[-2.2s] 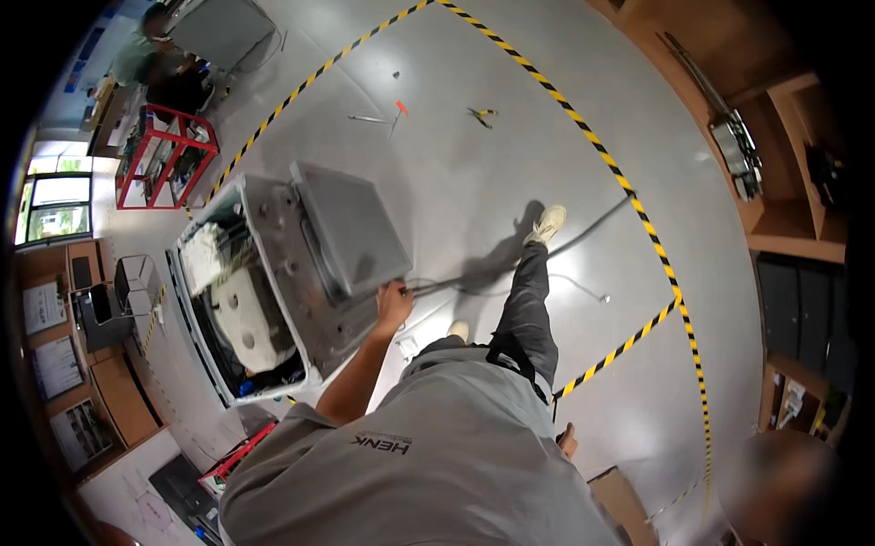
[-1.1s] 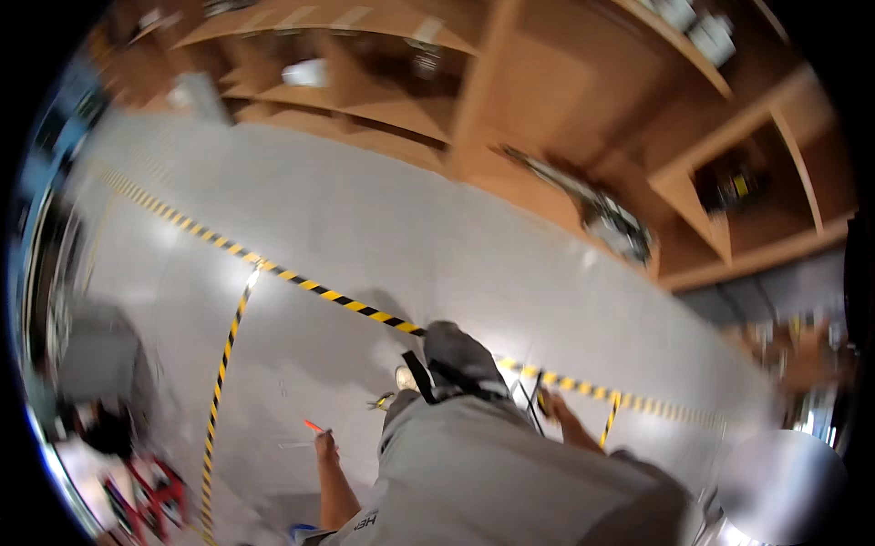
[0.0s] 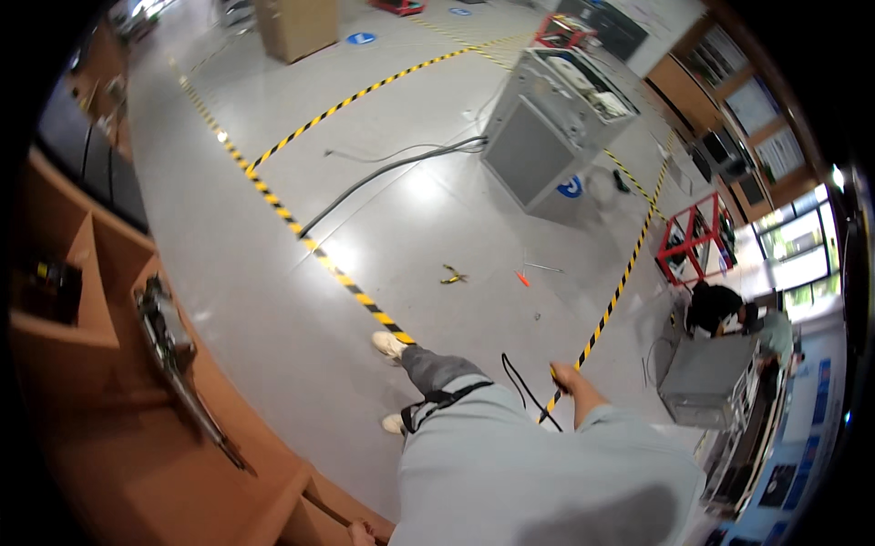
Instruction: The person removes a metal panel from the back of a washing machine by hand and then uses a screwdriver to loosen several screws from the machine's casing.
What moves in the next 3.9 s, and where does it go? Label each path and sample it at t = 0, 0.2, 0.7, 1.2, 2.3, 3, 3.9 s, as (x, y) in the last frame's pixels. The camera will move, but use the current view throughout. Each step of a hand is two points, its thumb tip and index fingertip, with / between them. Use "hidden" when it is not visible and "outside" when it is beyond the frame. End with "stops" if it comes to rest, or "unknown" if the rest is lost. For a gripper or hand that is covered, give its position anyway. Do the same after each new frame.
gray washing machine top panel: (528, 153) (528, 153) (528, 153) (528, 153) (528, 153) (535, 160) (509, 165)
yellow and black screwdriver: (555, 375) (542, 393) (554, 296) (509, 283) (492, 107) (548, 161) (573, 190)
left hand: (360, 508)/(361, 509) (331, 428)/(330, 430) (345, 309)/(340, 312) (314, 302)/(306, 313) (366, 95)/(362, 98) (515, 112)/(524, 110) (498, 109)/(500, 109)
right hand: (550, 361)/(554, 379) (539, 377)/(539, 395) (554, 271)/(547, 286) (508, 265)/(501, 278) (507, 108)/(500, 108) (551, 155)/(558, 171) (556, 181)/(560, 180)

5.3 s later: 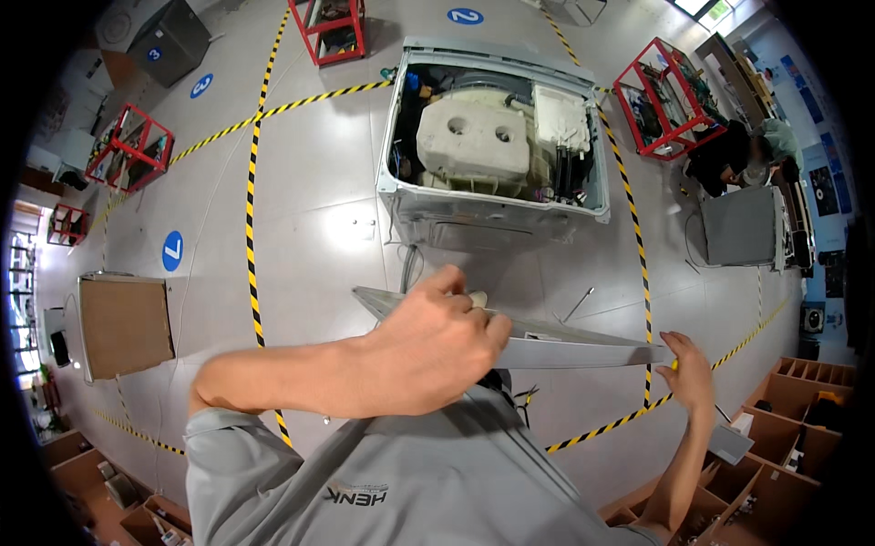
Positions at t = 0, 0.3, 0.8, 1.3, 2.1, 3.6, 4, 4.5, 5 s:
gray washing machine top panel: (526, 344) (418, 315) (411, 347) (503, 284) (513, 154) (517, 108) (508, 111) (502, 111) (499, 120)
yellow and black screwdriver: (677, 367) (553, 371) (504, 328) (664, 330) (757, 221) (600, 126) (602, 129) (602, 124) (626, 204)
left hand: (453, 351)/(464, 342) (475, 355)/(477, 346) (414, 315)/(406, 278) (338, 294)/(351, 294) (389, 224)/(383, 225) (380, 147)/(357, 162) (383, 148)/(358, 164) (385, 138)/(366, 157) (367, 192)/(350, 200)
right hand: (662, 368)/(668, 336) (515, 376)/(538, 335) (460, 336)/(481, 309) (619, 336)/(637, 313) (758, 170)/(751, 169) (587, 116)/(598, 135) (589, 119)/(599, 131) (588, 114)/(601, 128) (610, 189)/(612, 205)

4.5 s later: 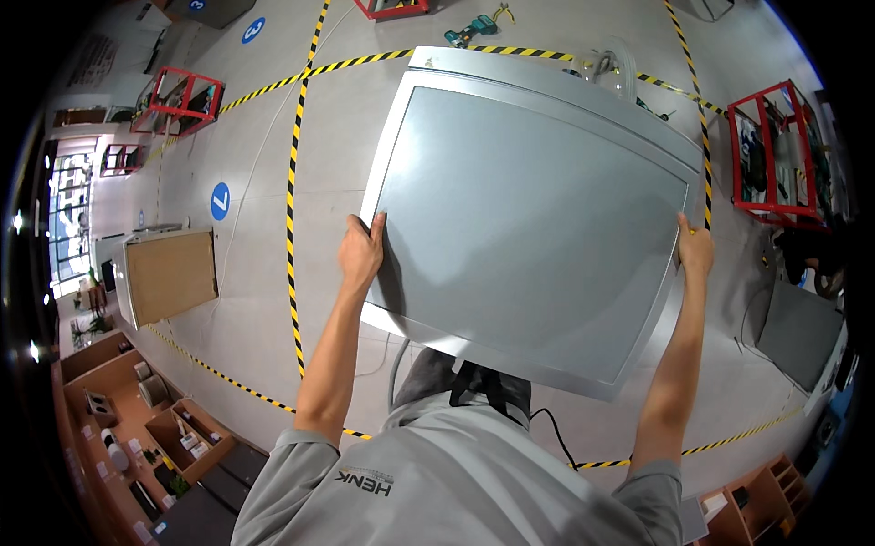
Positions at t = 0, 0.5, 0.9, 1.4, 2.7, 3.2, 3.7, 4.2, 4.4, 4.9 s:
yellow and black screwdriver: (693, 231) (662, 359) (628, 382) (630, 388) (596, 418) (606, 420) (608, 420) (597, 423) stops
left hand: (382, 214)/(362, 229) (355, 280)/(344, 274) (351, 282)/(354, 293) (358, 283)/(351, 280) (353, 269)/(363, 272) (362, 269)/(366, 270) (366, 260)/(360, 251) (363, 269)/(355, 257) (366, 268)/(358, 257) (366, 256)/(358, 251)
right hand: (680, 213)/(691, 232) (654, 335)/(650, 345) (617, 367)/(621, 381) (622, 375)/(629, 381) (618, 366)/(616, 371) (623, 366)/(620, 372) (625, 365)/(629, 368) (621, 374)/(618, 380) stops

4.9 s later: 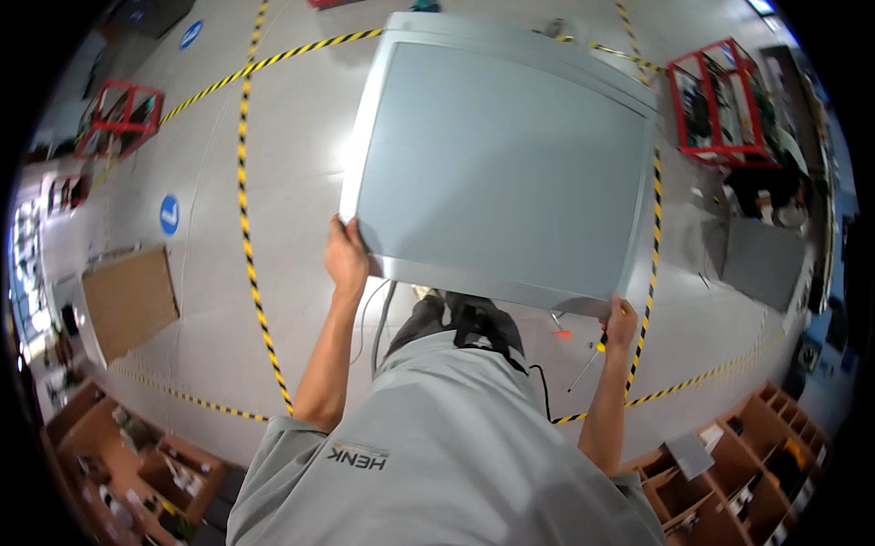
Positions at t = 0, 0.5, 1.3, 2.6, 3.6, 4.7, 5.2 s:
gray washing machine top panel: (503, 168) (511, 175) (516, 168) (503, 171) (503, 171) (418, 217) (350, 284)
yellow and black screwdriver: (602, 345) (606, 336) (591, 330) (552, 385) (518, 378) (416, 310) (415, 311)
left hand: (352, 219)/(340, 217) (344, 199)/(337, 202) (349, 201)/(339, 205) (315, 310)/(317, 318) (413, 361)/(421, 362) (407, 290)/(407, 285) (404, 294)/(407, 288)
right hand: (616, 294)/(609, 303) (615, 287)/(610, 291) (613, 288)/(611, 288) (570, 354)/(563, 356) (507, 370)/(506, 363) (377, 261)/(348, 239) (370, 277)/(344, 257)

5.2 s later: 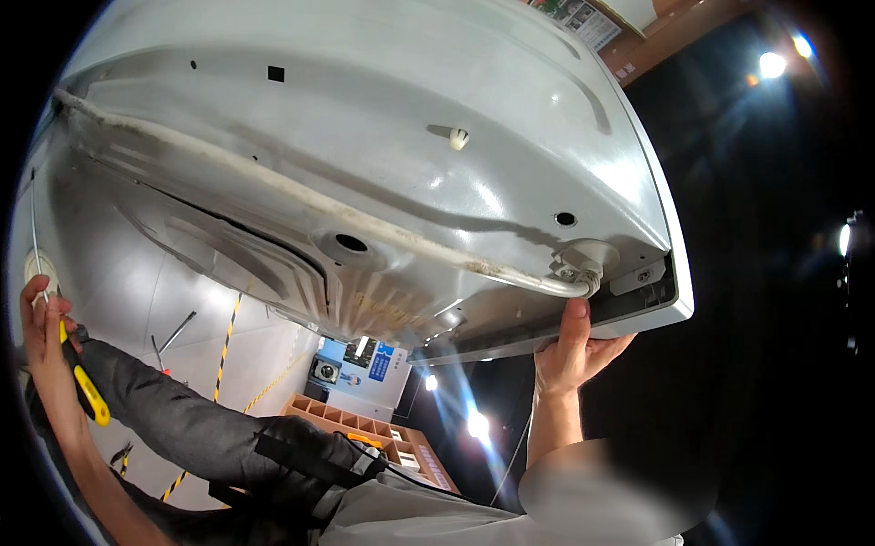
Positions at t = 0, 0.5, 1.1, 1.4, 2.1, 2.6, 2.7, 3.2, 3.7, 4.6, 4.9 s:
gray washing machine top panel: (636, 317) (640, 335) (616, 325) (535, 317) (522, 317) (539, 329) (542, 329) (434, 194) (356, 135) (410, 171) (410, 172)
yellow and black screwdriver: (74, 362) (67, 384) (64, 374) (72, 365) (67, 371) (68, 369) (71, 366) (92, 439) (437, 514) (647, 275) (554, 59)
left hand: (51, 306)/(47, 283) (44, 325)/(37, 302) (42, 317)/(36, 296) (59, 304)/(54, 292) (62, 318)/(52, 309) (60, 307)/(52, 299) (63, 302)/(56, 293) (67, 385)/(68, 380) (602, 227)/(506, 43) (532, 103)/(525, 32) (512, 98)/(485, 27)
right hand: (569, 305)/(620, 272) (573, 314)/(625, 284) (588, 298)/(633, 273) (578, 340)/(591, 282) (397, 346)/(425, 331) (407, 346)/(423, 339) (408, 347)/(424, 339) (381, 346)/(403, 319) (375, 309)/(358, 304) (388, 293)/(370, 282) (390, 298)/(372, 287)

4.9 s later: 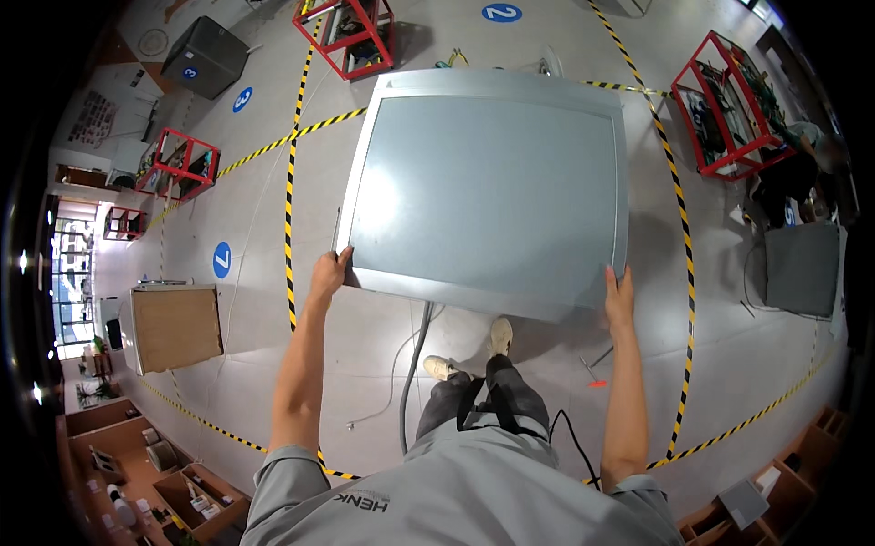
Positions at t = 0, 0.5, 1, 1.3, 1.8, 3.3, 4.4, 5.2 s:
gray washing machine top panel: (488, 188) (468, 187) stops
yellow and black screwdriver: (332, 259) (328, 319) (391, 424) (420, 455) (524, 456) (735, 125) outside outside
left hand: (350, 247)/(339, 265) (323, 279)/(317, 280) (409, 404)/(408, 396) (452, 439)/(451, 431) (560, 443)/(553, 410) (579, 160)/(551, 142) (572, 120)/(554, 126) (534, 18)/(536, 26)
right hand: (610, 267)/(619, 260) (646, 328)/(644, 324) (537, 488)/(535, 483) (545, 486)/(545, 480) (580, 485)/(580, 475) (735, 133)/(736, 141) outside outside

